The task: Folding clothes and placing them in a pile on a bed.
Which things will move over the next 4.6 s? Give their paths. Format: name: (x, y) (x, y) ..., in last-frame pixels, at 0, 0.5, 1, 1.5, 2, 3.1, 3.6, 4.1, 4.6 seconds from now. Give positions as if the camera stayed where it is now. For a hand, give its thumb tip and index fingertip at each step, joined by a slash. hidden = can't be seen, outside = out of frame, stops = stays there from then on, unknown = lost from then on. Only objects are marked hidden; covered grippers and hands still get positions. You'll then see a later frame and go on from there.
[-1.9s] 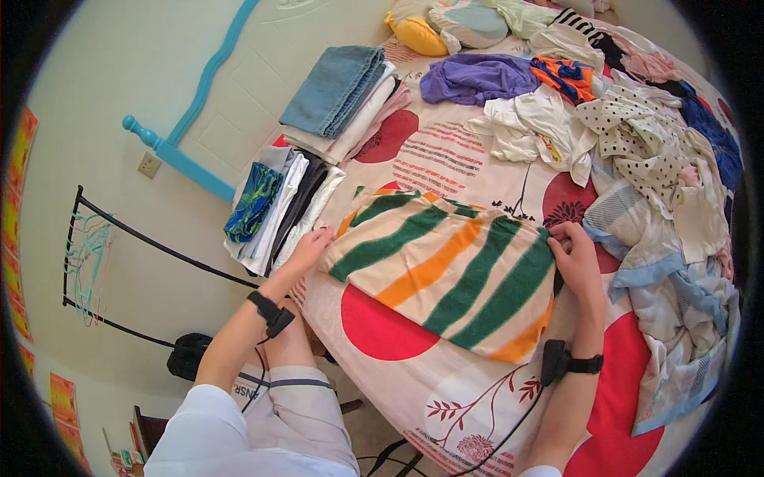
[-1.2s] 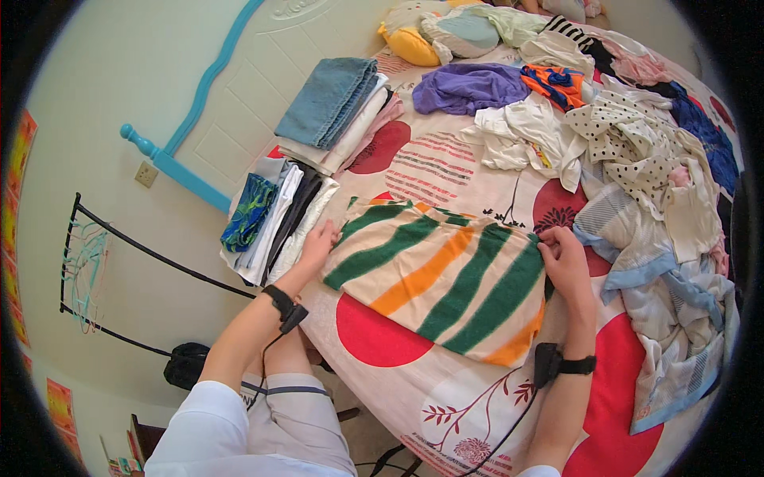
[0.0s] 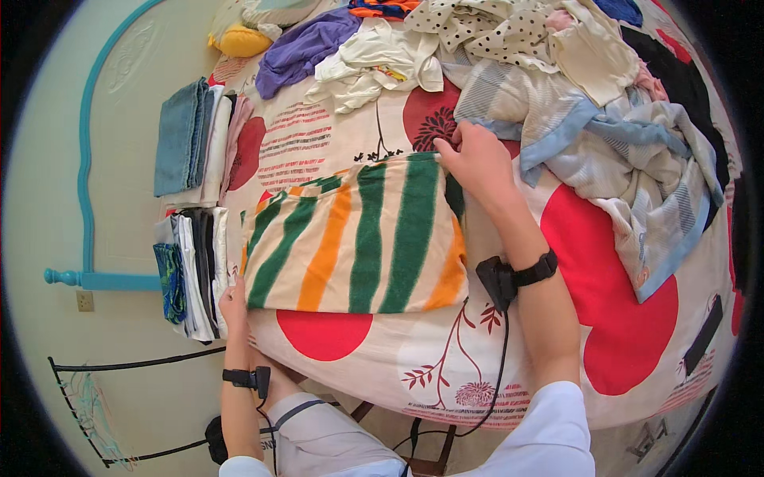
green, orange and cream striped shirt: (349, 238) (337, 239) (351, 229) (358, 224) (348, 233) (352, 233) (340, 243) (352, 244) (386, 218)
left hand: (240, 277)/(246, 291) (241, 274)/(234, 278) (423, 270)/(443, 259) (425, 273)/(427, 266) (441, 258)/(418, 194) (450, 296)/(449, 246) (451, 304)/(455, 268) (470, 285)/(461, 265) (453, 261)/(451, 235)
right hand: (442, 142)/(461, 142) (428, 156)/(443, 148) (430, 160)/(439, 147) (427, 160)/(436, 148) (432, 163)/(440, 149) (431, 160)/(443, 153) (418, 189)/(445, 186) (451, 172)/(460, 173) (469, 151)/(477, 157)

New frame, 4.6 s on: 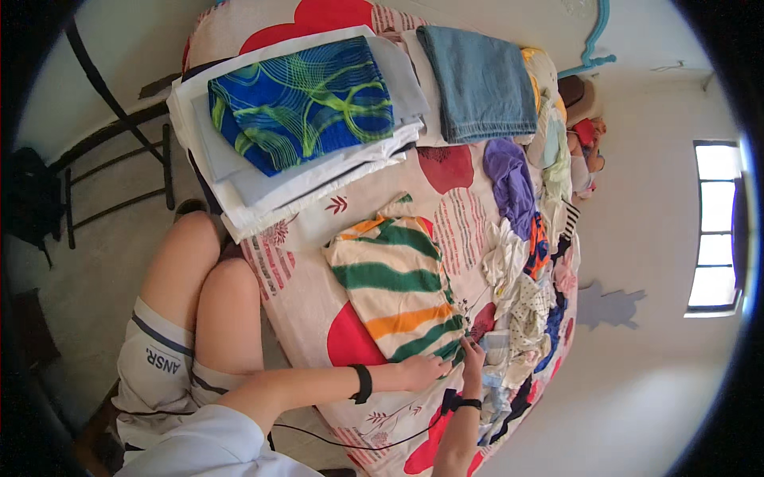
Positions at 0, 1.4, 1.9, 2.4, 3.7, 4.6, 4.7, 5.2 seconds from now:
green, orange and cream striped shirt: (394, 292) (383, 281) (388, 281) (388, 280) (383, 278) (378, 275) (379, 280) (378, 281)
left hand: (432, 379)/(441, 369) (373, 209)/(370, 199) (366, 235)/(357, 227) (365, 244)/(354, 234) (365, 237)/(357, 226) (378, 238)/(383, 227) (365, 232)/(370, 222) (383, 222)/(386, 214)
right hand: (462, 338)/(460, 342) (455, 324)/(448, 326) (453, 324)/(448, 326) (452, 324)/(451, 323) (449, 322)/(449, 323) (448, 325)/(447, 327) (442, 322)/(442, 323) (446, 319)/(442, 323)

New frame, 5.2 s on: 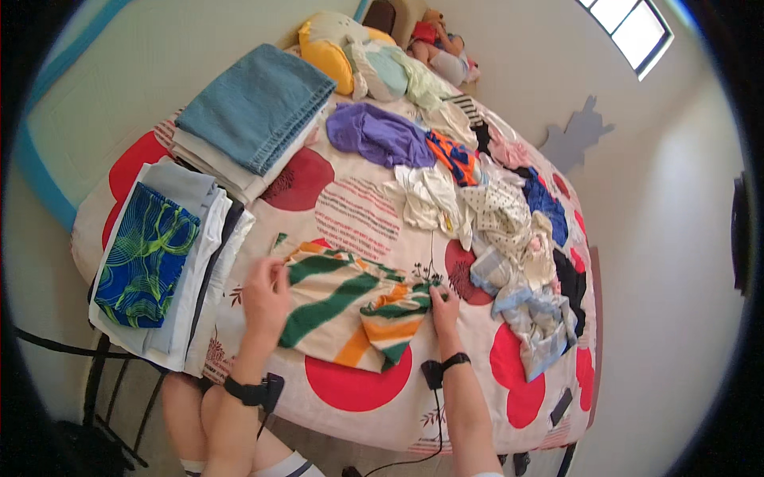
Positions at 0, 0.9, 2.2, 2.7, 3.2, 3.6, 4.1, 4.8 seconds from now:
green, orange and cream striped shirt: (350, 308) (345, 304) (310, 301) (303, 300) (324, 295) (321, 296) (265, 225) (152, 258)
left hand: (283, 275)/(279, 267) (406, 350)/(398, 343) (277, 325)/(271, 331) (275, 316)/(262, 319) (288, 315)/(270, 318) (286, 301)/(273, 304) (190, 174)/(191, 171) (120, 255)/(122, 260)
right hand: (431, 288)/(432, 293) (442, 287)/(439, 291) (294, 233)/(310, 245) (309, 247)/(309, 253) (378, 327)/(381, 334) (373, 332)/(367, 322) (376, 247)/(360, 230) (208, 284)/(209, 290)

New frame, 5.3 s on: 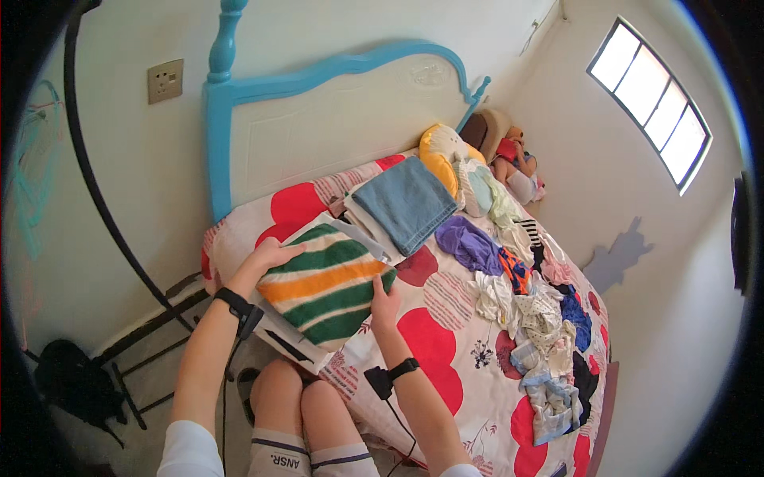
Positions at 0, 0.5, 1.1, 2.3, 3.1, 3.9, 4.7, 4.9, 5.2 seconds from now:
white Pokémon T-shirt: (495, 301) (495, 301) (495, 301) (495, 301) (496, 298) (472, 352) (471, 413) (478, 424) (499, 430)
left hand: (301, 250)/(285, 257) (284, 248)/(276, 242) (309, 290)/(306, 253) (409, 386)/(414, 360) (410, 387)/(414, 364) (407, 381)/(411, 361) (404, 419)/(407, 410) (402, 390)/(402, 383) (436, 343)/(432, 340)
right hand: (374, 275)/(371, 277) (382, 297)/(383, 294) (471, 430)/(487, 424) (469, 429)/(483, 422) (478, 316)/(490, 309) (420, 405)/(425, 404) (452, 461)/(445, 458) (524, 455)/(518, 453) (587, 428)/(580, 432)

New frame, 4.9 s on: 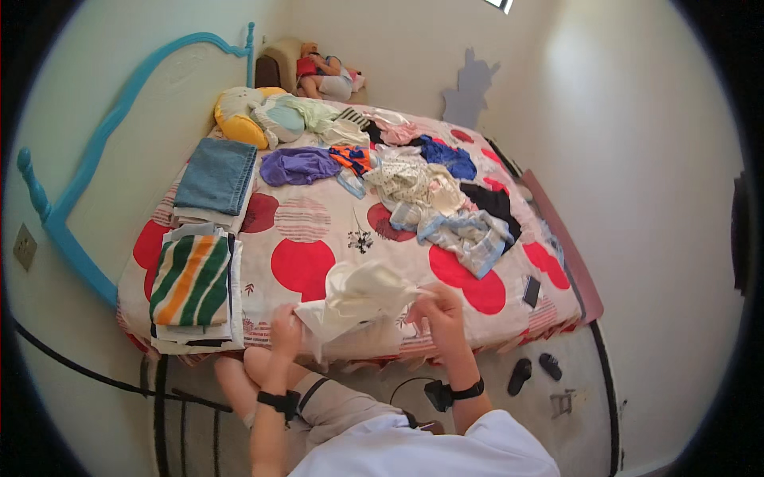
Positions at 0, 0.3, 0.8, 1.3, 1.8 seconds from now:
white Pokémon T-shirt: (358, 301) (355, 294) (324, 198) (348, 311) (351, 315)
left hand: (301, 315)/(298, 310) (268, 263)/(268, 263) (217, 186)/(218, 181) (328, 388)/(326, 381) (326, 409)/(300, 403)
right hand: (416, 303)/(410, 303) (469, 244)/(465, 251) (499, 182)/(491, 184) (441, 352)/(437, 354) (436, 333)/(431, 338)

